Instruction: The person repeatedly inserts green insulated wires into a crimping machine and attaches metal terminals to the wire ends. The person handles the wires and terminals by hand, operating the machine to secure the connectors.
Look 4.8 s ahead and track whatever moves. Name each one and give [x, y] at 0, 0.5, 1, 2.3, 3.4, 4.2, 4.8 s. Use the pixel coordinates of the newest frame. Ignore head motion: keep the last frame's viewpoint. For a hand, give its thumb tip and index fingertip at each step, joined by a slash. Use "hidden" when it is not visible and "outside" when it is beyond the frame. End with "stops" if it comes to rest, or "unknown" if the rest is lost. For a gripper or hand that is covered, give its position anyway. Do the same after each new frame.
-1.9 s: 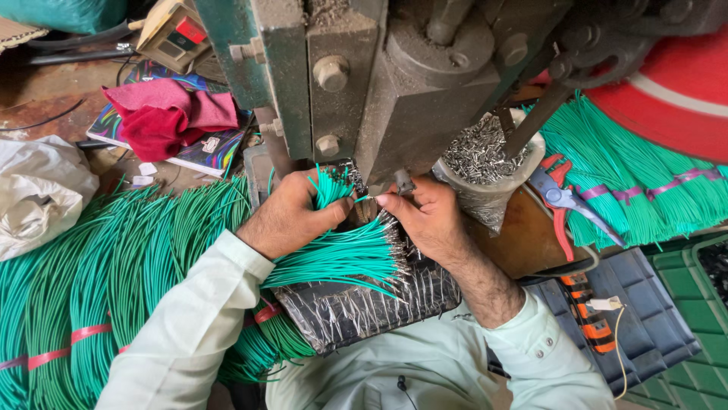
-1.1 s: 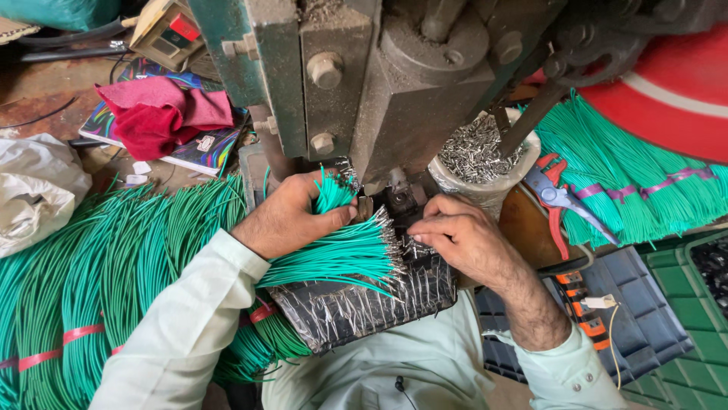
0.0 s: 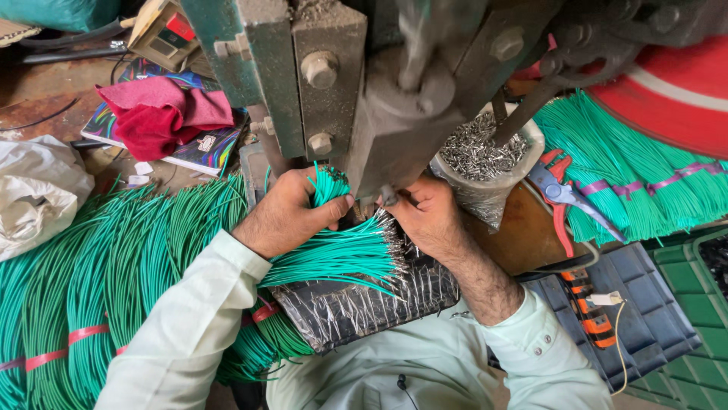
left hand: [350, 204]/[341, 210] [351, 208]/[352, 206] [350, 211]/[349, 201] [358, 221]/[347, 207] [350, 203]/[351, 197] [354, 209]/[351, 206] [348, 203]/[346, 200]
right hand: [382, 196]/[379, 193] [430, 233]/[424, 222] [387, 195]/[385, 190] [394, 220]/[390, 213] [379, 197]/[384, 200] [418, 246]/[416, 239] [404, 195]/[397, 189]

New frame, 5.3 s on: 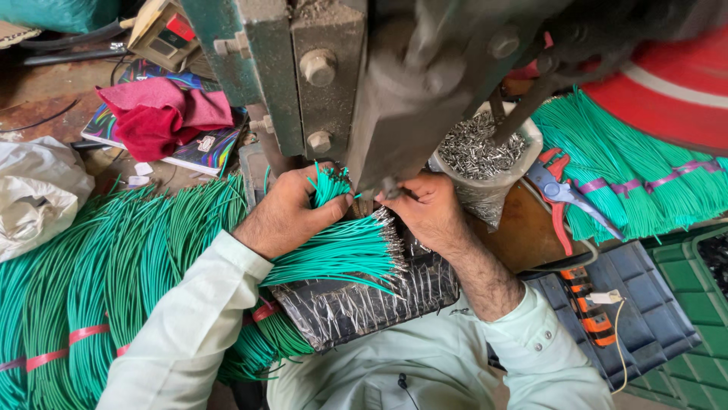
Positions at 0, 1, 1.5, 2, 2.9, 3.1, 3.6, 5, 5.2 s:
right hand: [380, 197]/[380, 194] [407, 199]/[401, 194] [379, 197]/[382, 197] [394, 214]/[386, 205] [384, 196]/[384, 193] [379, 196]/[382, 196] [405, 223]/[398, 217] [389, 192]/[388, 188] [391, 194]/[383, 189]

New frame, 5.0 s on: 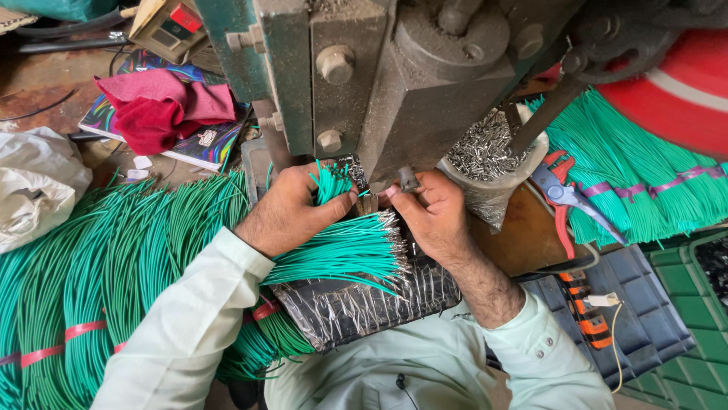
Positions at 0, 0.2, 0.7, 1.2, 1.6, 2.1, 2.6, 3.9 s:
bundle of green wires: [338, 247] [338, 247] [335, 246] [336, 246] [336, 246] [337, 249] [335, 248] [365, 267]
left hand: [352, 200]/[351, 194] [351, 201]/[351, 192] [352, 202]/[354, 191] [352, 202]/[353, 193] [353, 204]/[353, 194] [360, 224]/[358, 208] [355, 206]/[354, 205] [371, 289]/[365, 266]
right hand: [393, 191]/[393, 188] [396, 194]/[388, 189] [386, 193]/[389, 195] [387, 189]/[390, 197] [383, 194]/[388, 199] [419, 221]/[410, 211] [422, 224]/[425, 220] [418, 215]/[392, 203]

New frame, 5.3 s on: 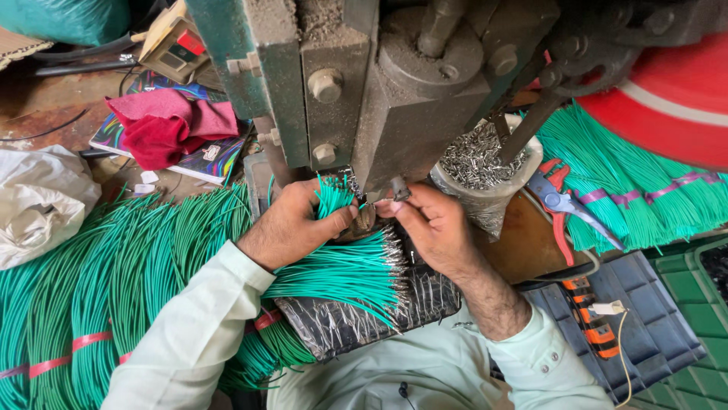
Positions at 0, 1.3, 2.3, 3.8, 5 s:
right hand: [396, 208]/[387, 203] [436, 257]/[436, 249] [382, 206]/[386, 207] [390, 207]/[386, 205] [415, 265]/[415, 251]

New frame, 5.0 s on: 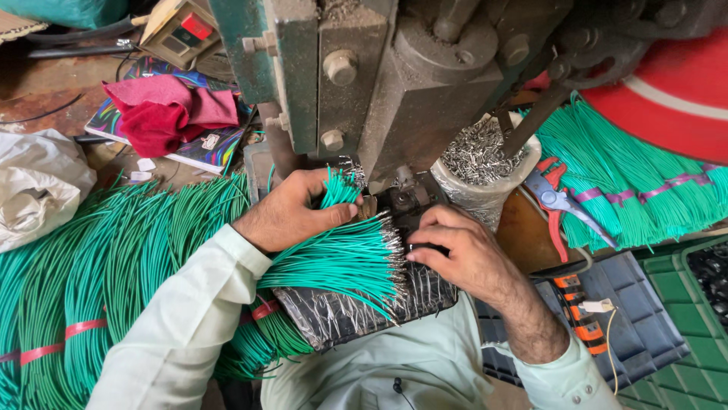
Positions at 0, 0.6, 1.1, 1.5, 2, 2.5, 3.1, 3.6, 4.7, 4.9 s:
handful of small metal terminals: hidden hidden hidden hidden [486, 157] [461, 192] [423, 244] stops
left hand: [355, 213]/[359, 205] [352, 205]/[351, 204] [353, 203]/[349, 204] [360, 218]/[354, 207] [350, 222]/[358, 206] [354, 211]/[350, 207] [358, 235]/[356, 205] [356, 221]/[357, 209] [353, 203]/[350, 205] [354, 200]/[349, 203]
right hand: [414, 256]/[415, 242] [392, 198]/[386, 195] [386, 198]/[383, 194] [413, 206]/[405, 197] [493, 159]/[487, 149] [431, 249]/[425, 241] [447, 228]/[440, 219] [435, 233]/[436, 226] [383, 199]/[385, 201] [405, 212]/[396, 205]

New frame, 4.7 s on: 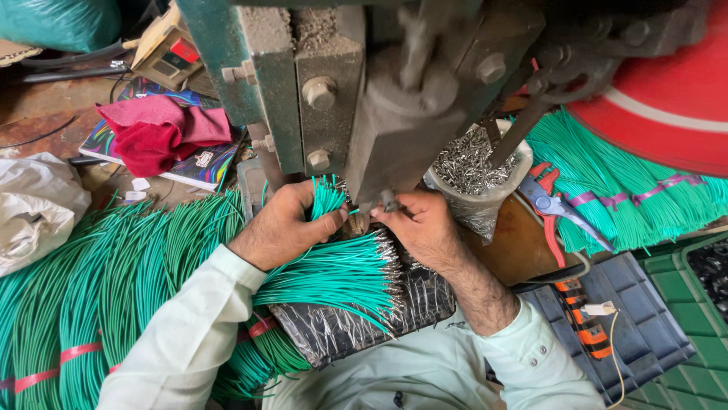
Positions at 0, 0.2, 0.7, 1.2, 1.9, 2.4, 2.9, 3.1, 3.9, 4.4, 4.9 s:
right hand: [376, 212]/[378, 214] [397, 225]/[388, 218] [415, 230]/[415, 224] [381, 208]/[379, 205] [415, 229]/[406, 220] [415, 216]/[409, 209] [376, 210]/[379, 211] [380, 210]/[378, 208] [406, 231]/[407, 222] [376, 209]/[376, 204] [379, 219]/[375, 210]

